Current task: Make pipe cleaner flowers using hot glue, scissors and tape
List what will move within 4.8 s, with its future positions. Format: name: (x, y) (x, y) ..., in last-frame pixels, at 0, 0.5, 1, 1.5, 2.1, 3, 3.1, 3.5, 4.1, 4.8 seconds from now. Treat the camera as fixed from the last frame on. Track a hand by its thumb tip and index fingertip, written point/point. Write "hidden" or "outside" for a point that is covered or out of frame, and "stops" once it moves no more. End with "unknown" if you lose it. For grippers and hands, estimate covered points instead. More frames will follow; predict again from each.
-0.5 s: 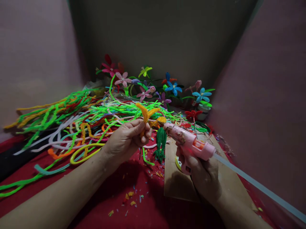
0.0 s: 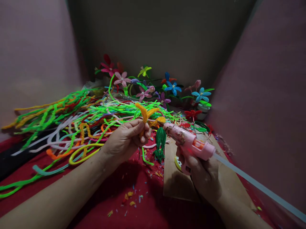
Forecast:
pink hot glue gun: hidden (195, 150) (223, 169) (220, 163) (221, 167) stops
orange pipe cleaner flower: (146, 115) (144, 113) (148, 116) (152, 119) (158, 132) (165, 134) (164, 134) (166, 136) (165, 141) (166, 138)
orange pipe cleaner petal: (161, 120) (158, 119) (163, 122) (169, 126) (187, 138) (183, 133) (183, 133) (178, 135) (179, 142) (182, 139)
left hand: (147, 122)/(148, 130) (147, 122)/(147, 128) (151, 125)/(151, 130) (155, 130)/(155, 136) (160, 142)/(162, 149) (163, 142)/(164, 149) (163, 141)/(163, 150) (165, 144)/(162, 154) (165, 149)/(171, 153) (167, 147)/(165, 150)

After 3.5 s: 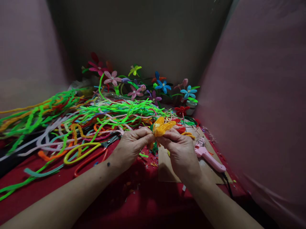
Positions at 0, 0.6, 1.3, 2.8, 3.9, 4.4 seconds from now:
orange pipe cleaner flower: (158, 128) (157, 132) (158, 130) (160, 127) (152, 120) (149, 116)
orange pipe cleaner petal: (167, 127) (168, 132) (171, 130) (170, 126) (163, 118) (157, 112)
left hand: (157, 135)/(155, 145) (157, 140)/(162, 142) (159, 137)/(157, 140) (159, 139)/(159, 145) (155, 133)/(153, 140) (152, 129)/(151, 134)
right hand: (156, 136)/(157, 135) (155, 139)/(158, 140) (157, 137)/(156, 140) (159, 137)/(159, 131) (166, 138)/(162, 130) (186, 127)/(189, 134)

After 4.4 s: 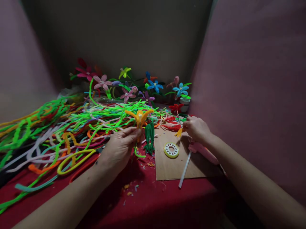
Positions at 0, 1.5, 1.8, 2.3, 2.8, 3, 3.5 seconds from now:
pink hot glue gun: (198, 148) (214, 141) (180, 111) (161, 127) (156, 129) stops
orange pipe cleaner flower: (140, 118) (140, 119) (124, 110) (124, 113) (126, 114) stops
orange pipe cleaner petal: (179, 132) (155, 122) (138, 112) (134, 116) (135, 118) stops
left hand: (144, 131)/(144, 135) (144, 130)/(145, 135) (131, 120)/(132, 124) (129, 121)/(130, 124) (132, 123)/(132, 125) stops
right hand: (180, 125)/(183, 131) (211, 148)/(204, 141) (186, 119)/(172, 120) (158, 138)/(154, 139) (150, 138)/(152, 144) (153, 138)/(153, 142) (151, 138)/(151, 140)

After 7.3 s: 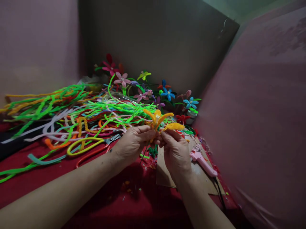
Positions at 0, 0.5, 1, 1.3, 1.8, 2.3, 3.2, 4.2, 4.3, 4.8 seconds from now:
orange pipe cleaner flower: (157, 120) (156, 122) (157, 124) (157, 125) (162, 131) (160, 134) (165, 133) (161, 130) (161, 131) (167, 137)
orange pipe cleaner petal: (175, 127) (173, 126) (171, 126) (172, 126) (176, 132) (175, 135) (179, 129) (174, 128) (174, 127) (179, 132)
left hand: (159, 131)/(160, 137) (159, 134)/(159, 133) (157, 137)/(155, 139) (158, 139)/(156, 140) (159, 145)/(157, 149) (159, 150)/(161, 147) (165, 150)/(165, 149) (162, 147)/(161, 145) (162, 146)/(161, 145) (165, 150)/(163, 144)
right hand: (163, 133)/(165, 132) (159, 132)/(157, 134) (159, 134)/(157, 136) (158, 135)/(160, 135) (160, 141)/(160, 137) (158, 145)/(154, 141) (166, 144)/(163, 142) (160, 139)/(162, 136) (161, 139)/(162, 136) (166, 146)/(166, 142)

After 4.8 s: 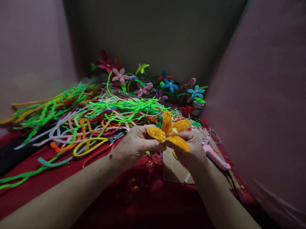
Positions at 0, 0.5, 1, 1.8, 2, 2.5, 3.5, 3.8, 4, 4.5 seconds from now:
orange pipe cleaner flower: (168, 132) (170, 130) (173, 131) (173, 128) (171, 126) (160, 115) (157, 116) (162, 122) (166, 120) (168, 121)
left hand: (167, 147)/(166, 140) (163, 140)/(156, 143) (170, 145)/(166, 139) (170, 139)/(172, 148) (169, 139)/(169, 148) (161, 130)/(159, 138) (157, 139)/(150, 145) (159, 143)/(154, 149) (164, 137)/(166, 146) (169, 139)/(166, 144)
right hand: (167, 142)/(167, 138) (160, 139)/(162, 133) (165, 139)/(163, 146) (166, 137)/(167, 138) (164, 136)/(164, 135) (172, 125)/(174, 118) (171, 126)/(171, 120) (162, 136)/(157, 136) (165, 132)/(161, 132) (167, 130)/(159, 134)

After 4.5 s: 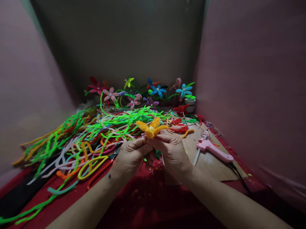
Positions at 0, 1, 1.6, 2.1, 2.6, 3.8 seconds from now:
orange pipe cleaner flower: (152, 129) (147, 136) (139, 122) (140, 123) (152, 130) (148, 128)
orange pipe cleaner petal: (188, 132) (188, 132) (188, 132) (179, 128) (159, 147) (160, 133)
left hand: (155, 145)/(156, 151) (151, 150)/(153, 154) (143, 135)/(143, 139) (145, 135)/(147, 137) (155, 144)/(156, 146) (152, 141)/(153, 145)
right hand: (150, 138)/(145, 143) (149, 145)/(152, 145) (185, 125)/(182, 125) (185, 125)/(183, 127) (171, 146)/(164, 143) (214, 151)/(212, 140)

